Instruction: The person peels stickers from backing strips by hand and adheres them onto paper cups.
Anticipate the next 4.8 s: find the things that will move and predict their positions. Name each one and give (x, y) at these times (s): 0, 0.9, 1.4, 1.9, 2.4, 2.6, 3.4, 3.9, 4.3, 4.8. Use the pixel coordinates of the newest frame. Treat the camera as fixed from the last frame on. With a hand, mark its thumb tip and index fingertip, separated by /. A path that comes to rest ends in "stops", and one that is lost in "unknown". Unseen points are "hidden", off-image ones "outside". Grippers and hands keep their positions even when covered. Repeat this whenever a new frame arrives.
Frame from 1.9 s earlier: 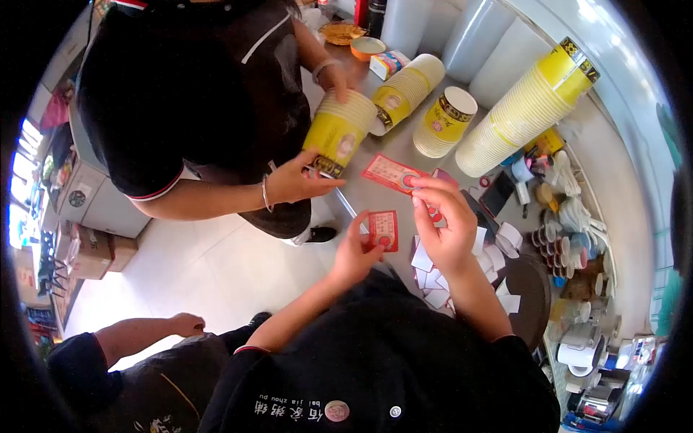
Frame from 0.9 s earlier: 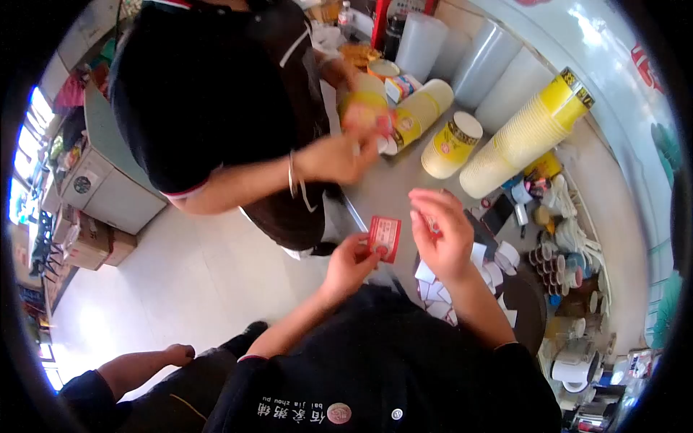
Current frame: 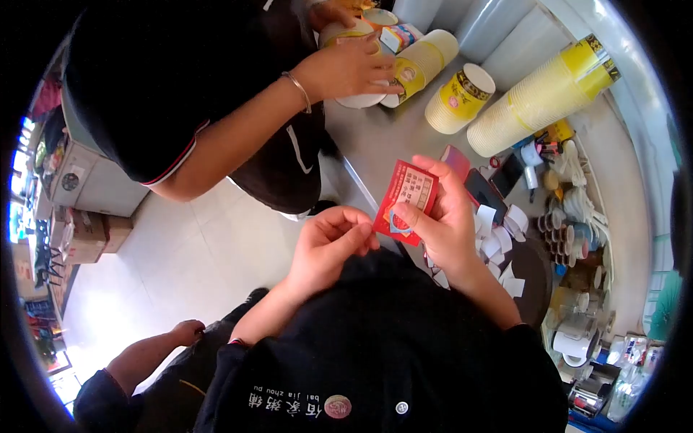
red sticker: (406, 202) (385, 233) (475, 137) (471, 146) (421, 140) (410, 148) hidden hidden hidden hidden
red sticker: hidden (442, 180) (442, 180) (441, 177) (413, 212) (396, 211) (432, 207) (430, 210) (419, 246) (430, 216)
left hand: (365, 227)/(371, 225) (374, 238)/(374, 235) (428, 227)/(422, 223) (436, 193)/(426, 165) (407, 217)/(403, 192) (384, 219)/(376, 195) (398, 235)/(400, 229) (394, 234)/(400, 232) (399, 241)/(402, 242) (387, 242)/(388, 237)

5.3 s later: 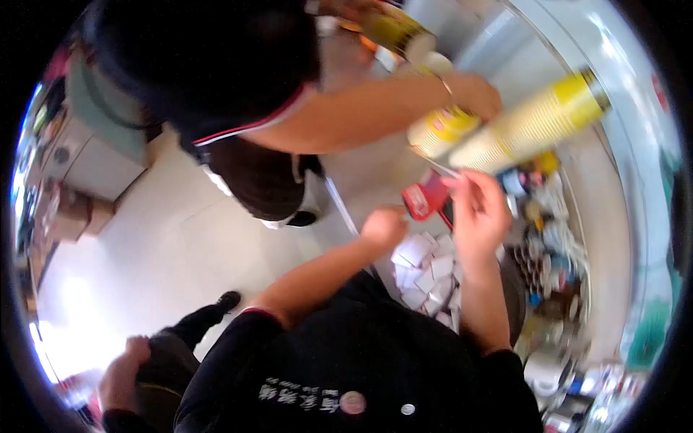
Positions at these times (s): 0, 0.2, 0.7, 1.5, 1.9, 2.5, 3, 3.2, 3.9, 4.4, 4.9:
red sticker: (442, 168) (441, 170) (463, 171) hidden hidden hidden hidden hidden hidden hidden hidden
red sticker: (417, 201) (417, 205) (411, 217) (360, 237) (320, 227) (312, 233) (292, 252) (297, 247) (444, 175) (486, 150) (495, 152)
white backing paper: hidden hidden hidden hidden hidden hidden hidden hidden (367, 203) (438, 231) hidden
left hand: (404, 227)/(403, 216) (420, 212)/(410, 194) (416, 184)/(424, 190) (389, 213)/(381, 194) (345, 238)/(350, 232) (337, 237)/(343, 235) (337, 236)/(343, 238) (341, 233)/(344, 235) (343, 226)/(345, 227) (417, 211)/(408, 190) (395, 215)/(393, 190)
right hand: (461, 182)/(463, 173) (473, 178)/(473, 169) (479, 163)/(478, 153) (401, 192)/(414, 162) (379, 209)/(389, 183) (374, 214)/(386, 183) (363, 220)/(379, 187) (350, 245)/(354, 230) (458, 190)/(460, 184) (456, 183)/(463, 180) (437, 186)/(444, 180)

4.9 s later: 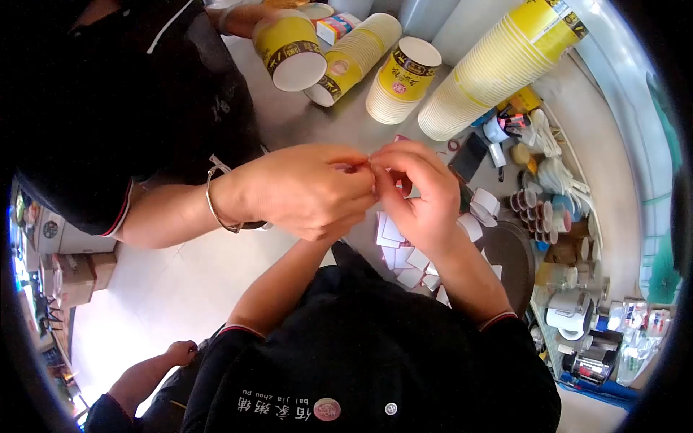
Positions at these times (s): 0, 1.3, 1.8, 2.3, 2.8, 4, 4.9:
red sticker: hidden (318, 238) (355, 208) (388, 135) (373, 141) hidden hidden
red sticker: hidden (390, 175) (390, 175) (390, 175) (377, 173) (322, 225) (300, 246)
white backing paper: hidden hidden (332, 240) (396, 223) (396, 223) hidden hidden
left hand: (364, 198)/(356, 172) (311, 261)/(315, 259) (309, 255)/(309, 253) (389, 198)/(376, 184) (379, 181)/(362, 163) (318, 244)/(303, 202) (308, 247)/(309, 243)
right hand: (381, 172)/(386, 164) (331, 252)/(333, 231) (384, 205)/(383, 201) (425, 153)/(424, 148) (403, 155)/(406, 146) (334, 202)/(337, 195) (317, 248)/(315, 237)

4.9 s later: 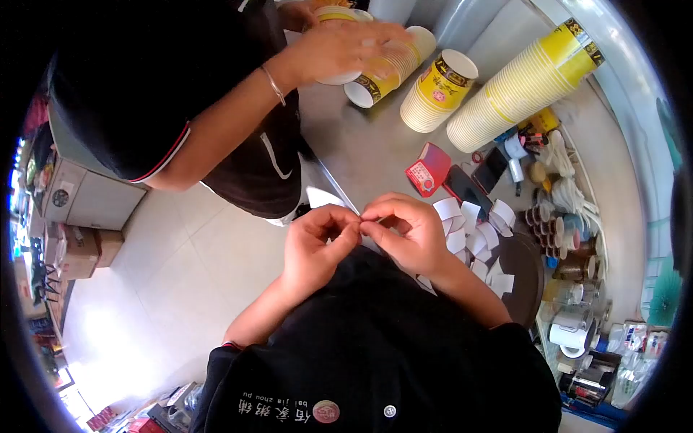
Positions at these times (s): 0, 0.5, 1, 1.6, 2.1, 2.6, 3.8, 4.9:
red sticker: (361, 219) (444, 144) (427, 132) (430, 131) (395, 140) hidden hidden hidden
red sticker: (422, 179) (422, 179) (408, 184) (391, 190) (379, 215) (397, 208) (420, 211) (449, 153)
white backing paper: hidden (394, 219) (413, 241) stops
left hand: (356, 227)/(357, 224) (370, 229)/(369, 233) (416, 182)/(404, 166) (377, 193)/(376, 178) (365, 222)/(363, 206) (364, 216)/(354, 182) (361, 225)/(367, 227) (380, 226)/(380, 229)
right hand: (367, 228)/(366, 218) (460, 156)/(461, 151) (439, 162)/(443, 154) (440, 161)/(447, 153) (414, 170)/(420, 159) (409, 178)/(422, 152) (406, 194)/(407, 171) (466, 159)/(469, 154)

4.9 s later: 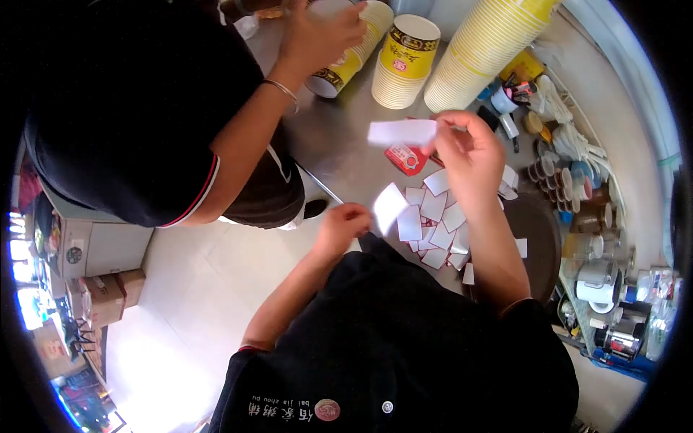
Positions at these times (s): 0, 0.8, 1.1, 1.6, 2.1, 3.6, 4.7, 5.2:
red sticker: (403, 133) (395, 121) (366, 123) hidden hidden hidden hidden hidden
red sticker: (406, 158) (383, 162) (363, 153) (363, 207) (377, 210) (380, 237) (410, 102) (378, 103)
white backing paper: (389, 208) (410, 219) (410, 219) hidden hidden hidden hidden hidden
left hand: (367, 218)/(368, 220) (379, 176)/(365, 153) (353, 150)/(371, 140) (358, 211)/(339, 175) (349, 230)/(355, 227) (373, 232)/(374, 225) (388, 225)/(384, 225) (342, 152)/(355, 153)
right hand: (434, 131)/(435, 125) (420, 140)/(427, 133) (398, 144)/(403, 135) (379, 185)/(386, 150) (388, 185)/(389, 153) (385, 235)/(385, 223) (441, 128)/(447, 119) (401, 154)/(399, 141)

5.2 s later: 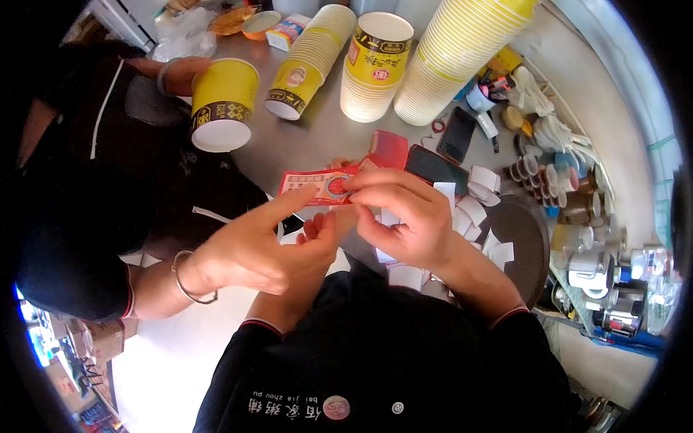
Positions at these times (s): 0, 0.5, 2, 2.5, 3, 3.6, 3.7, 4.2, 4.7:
red sticker: (357, 191) (343, 191) (319, 286) (477, 180) (440, 192) (416, 180) (427, 185) (454, 198) (469, 189)
red sticker: hidden hidden (375, 180) (375, 180) (383, 174) (343, 220) (345, 243) (417, 252) (406, 245)
pile of white backing papers: (449, 229) (449, 229) (449, 229) (449, 229) (449, 229) (449, 229) (449, 229) (456, 245) (480, 231)
left hand: (302, 202)/(315, 204) (333, 200)/(329, 184) (324, 283)/(321, 281) (378, 252)/(377, 251) (382, 187)/(360, 160) (349, 229)/(334, 209) (352, 250)/(345, 234) (413, 266)/(413, 252) (399, 259)/(398, 250)
right hand: (364, 204)/(359, 195) (344, 202)/(347, 170) (335, 285)/(333, 278) (500, 196)/(501, 191) (466, 203)/(471, 197) (449, 189)/(452, 185) (455, 194)/(460, 190) (479, 209)/(483, 206) (486, 208)/(490, 204)

